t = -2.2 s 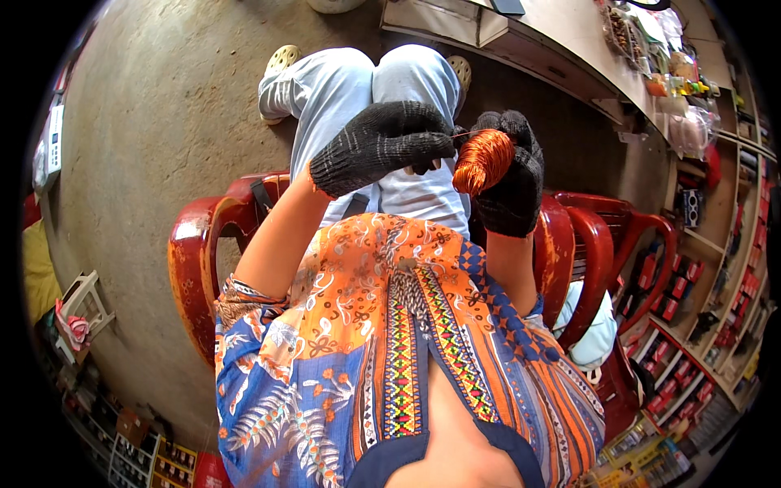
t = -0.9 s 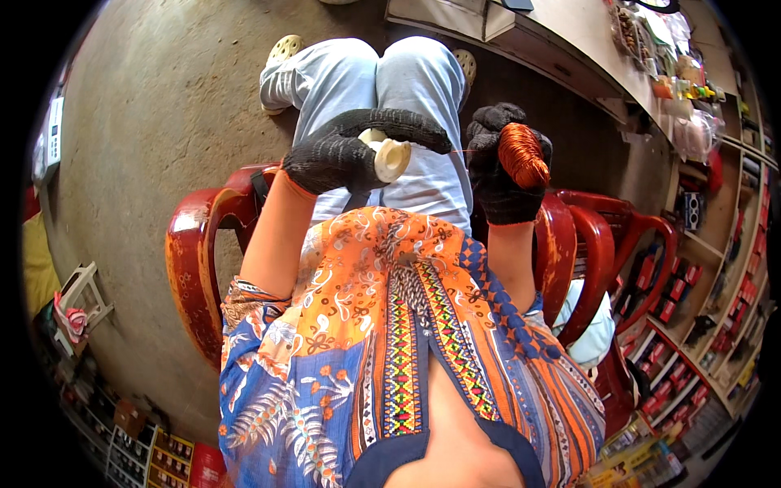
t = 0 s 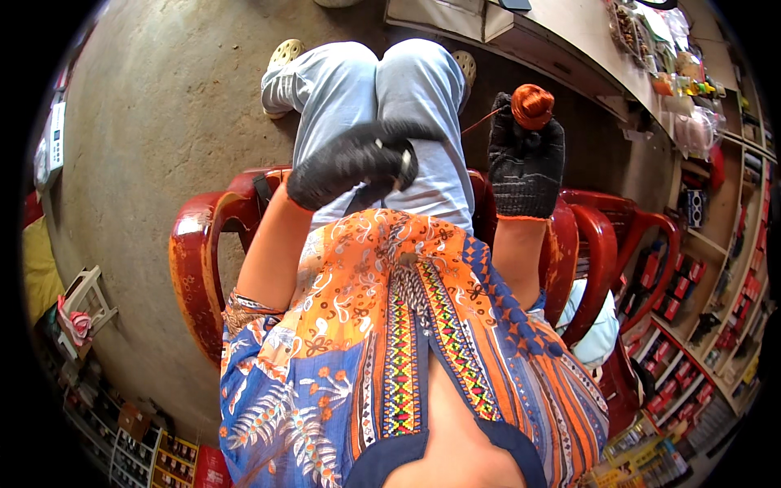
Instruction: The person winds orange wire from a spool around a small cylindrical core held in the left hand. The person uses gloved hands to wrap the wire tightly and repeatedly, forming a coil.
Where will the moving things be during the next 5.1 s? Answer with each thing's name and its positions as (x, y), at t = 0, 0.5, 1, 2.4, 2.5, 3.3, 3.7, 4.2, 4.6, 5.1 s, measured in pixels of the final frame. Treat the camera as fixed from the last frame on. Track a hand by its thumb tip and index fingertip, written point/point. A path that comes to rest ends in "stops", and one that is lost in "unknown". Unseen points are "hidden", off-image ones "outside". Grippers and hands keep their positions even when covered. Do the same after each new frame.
copper wire coil bundle: (531, 107) (427, 157) (484, 144) (496, 136) (494, 134) (437, 165) (429, 185) (405, 149) (405, 129) (416, 125)
small white plastic spool: (403, 165) (388, 126) (408, 134) hidden hidden hidden (387, 197) stops
left hand: (415, 162)/(439, 137) (387, 117)/(430, 103) (413, 142)/(426, 109) (440, 164)/(447, 128) (449, 167)/(457, 137) (421, 153)/(425, 139) (424, 156)/(433, 148) (401, 132)/(405, 133) (404, 142)/(408, 121) (415, 141)/(418, 104)
right hand: (550, 121)/(532, 102) (454, 164)/(457, 146) (479, 134)/(482, 117) (517, 134)/(504, 120) (518, 134)/(505, 120) (463, 168)/(474, 147) (451, 185)/(462, 157) (446, 146)/(458, 127) (407, 158)/(419, 136) (424, 144)/(436, 126)

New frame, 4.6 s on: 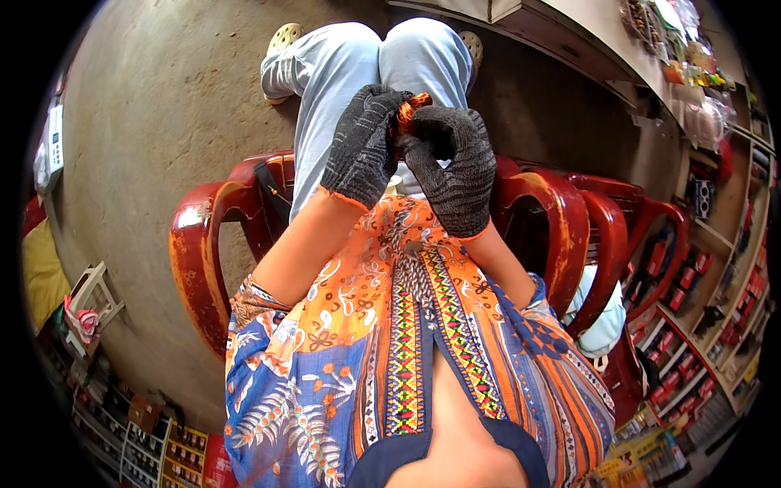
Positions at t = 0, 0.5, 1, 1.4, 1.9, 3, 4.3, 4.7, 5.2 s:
copper wire coil bundle: (409, 112) (420, 108) (415, 98) (411, 84) (414, 95) (407, 107) (403, 110) stops
left hand: (408, 126)/(412, 104) (419, 125)/(422, 86) (419, 113)/(417, 80) (413, 97)/(407, 68) (417, 119)/(410, 72) (421, 125)/(412, 88) (426, 130)/(405, 84) (429, 132)/(412, 89) (427, 133)/(410, 92)
right hand: (411, 143)/(423, 120) (429, 128)/(441, 109) (451, 119)/(442, 114) (446, 128)/(431, 129) (446, 117)/(442, 115) (442, 122)/(438, 96) (439, 142)/(447, 122) (441, 135)/(451, 114) (439, 129)/(446, 106)

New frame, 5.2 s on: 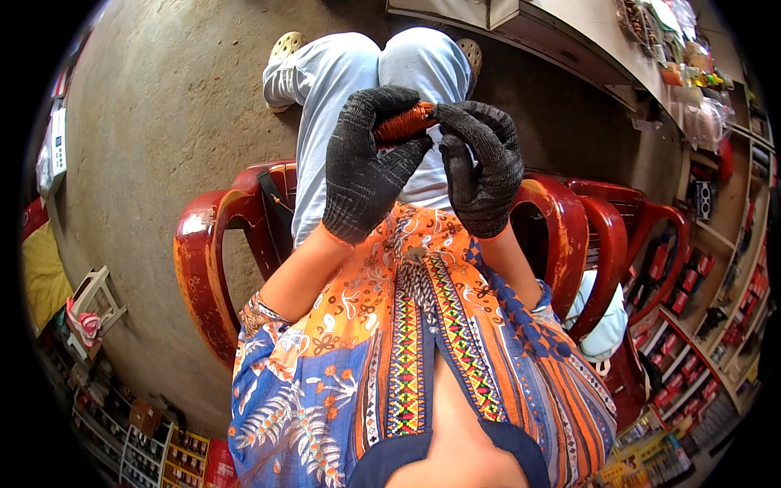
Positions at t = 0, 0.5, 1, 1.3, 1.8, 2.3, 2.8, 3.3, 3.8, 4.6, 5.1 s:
copper wire coil bundle: (404, 123) (410, 145) (381, 143) (390, 139) (398, 139) (425, 237) (421, 243) (402, 183) (415, 186) (388, 154) (377, 151)
left hand: (427, 143)/(409, 102) (425, 161)/(408, 112) (354, 157)/(391, 112) (386, 171)/(388, 117) (429, 185)/(389, 124) (399, 226)/(399, 219) (402, 216)/(400, 221) (401, 201)/(397, 208) (399, 198)/(395, 206) (403, 165)/(377, 153) (401, 157)/(367, 146)
right hand: (438, 139)/(445, 116) (425, 152)/(452, 111) (413, 165)/(421, 119) (405, 174)/(427, 114) (397, 174)/(424, 107) (418, 259)/(413, 178) (426, 254)/(422, 216) (411, 203)/(413, 169) (422, 207)/(410, 180) (405, 207)/(415, 176) (406, 182)/(407, 153)

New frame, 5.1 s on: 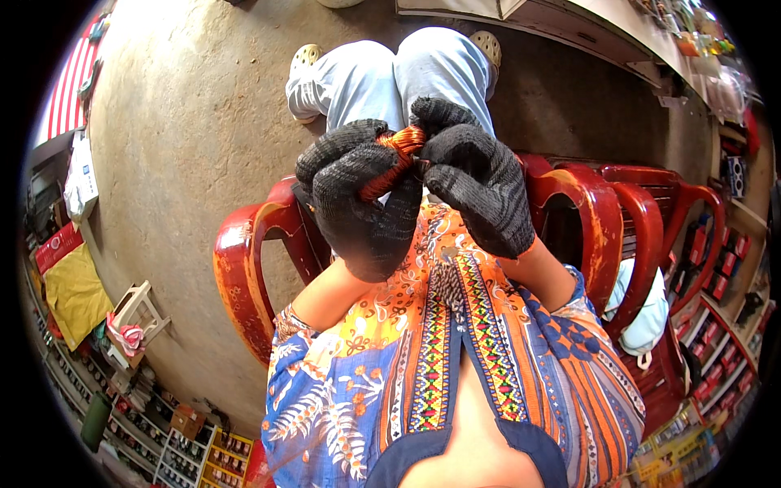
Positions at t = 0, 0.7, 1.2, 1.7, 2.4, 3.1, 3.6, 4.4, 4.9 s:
copper wire coil bundle: (395, 159) (394, 149) (393, 147) (412, 134) (433, 163) (444, 190) (410, 160) (403, 141) (404, 139)
left hand: (421, 162)/(383, 156) (428, 166)/(387, 135) (424, 160)/(389, 132) (417, 157)/(409, 147) (431, 197)/(437, 201) (439, 212)/(438, 213) (433, 174)/(404, 148) (433, 158)/(398, 124) (435, 155)/(397, 122)
right hand: (427, 187)/(425, 158) (435, 182)/(428, 170) (440, 162)/(441, 150) (440, 153)/(444, 148) (452, 191)/(429, 159) (445, 226)/(458, 197) (452, 198)/(447, 182) (451, 180)/(449, 172) (471, 148)/(466, 154)

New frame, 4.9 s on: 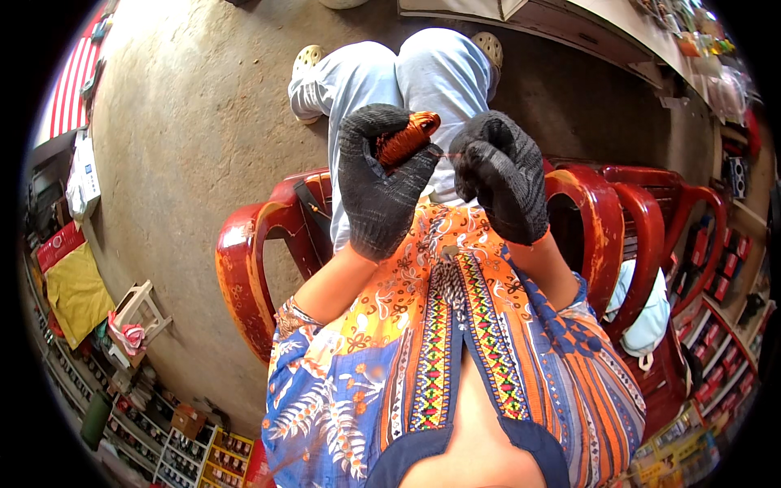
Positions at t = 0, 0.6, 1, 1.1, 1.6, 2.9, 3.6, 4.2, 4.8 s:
copper wire coil bundle: (406, 139) (410, 142) (408, 147) (407, 149) (406, 152) (405, 161) (438, 183) (440, 199) (439, 248)
left hand: (437, 155)/(399, 122) (443, 153)/(400, 128) (440, 159)/(398, 132) (440, 162)/(397, 133) (436, 169)/(397, 136) (435, 167)/(403, 144) (436, 207)/(437, 214) (430, 209)/(430, 225) (425, 214)/(420, 233)
right hand: (472, 148)/(467, 154) (522, 117)/(520, 115) (456, 157)/(457, 139) (453, 160)/(452, 142) (450, 176)/(450, 165) (447, 171)/(437, 148) (447, 216)/(461, 187) (459, 213)/(444, 202) (460, 260)/(455, 239)

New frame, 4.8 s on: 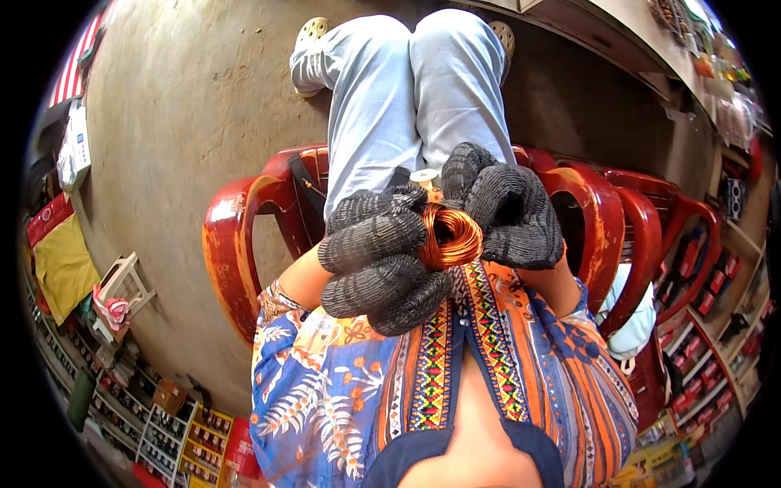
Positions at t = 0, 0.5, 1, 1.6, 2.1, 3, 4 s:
copper wire coil bundle: (448, 237) (460, 223) (462, 209) (411, 147) (426, 146) (457, 198) (461, 172)
left hand: (434, 199)/(430, 220) (437, 193)/(430, 214) (439, 191)/(428, 213) (439, 158)/(398, 141) (437, 155)/(416, 144) (439, 206)/(449, 207) (446, 173)/(451, 143)
right hand: (471, 251)/(468, 229) (468, 236)/(469, 211) (472, 213)/(473, 193) (447, 174)/(445, 166) (462, 173)/(450, 177) (467, 206)/(476, 197) (470, 186)/(469, 168)

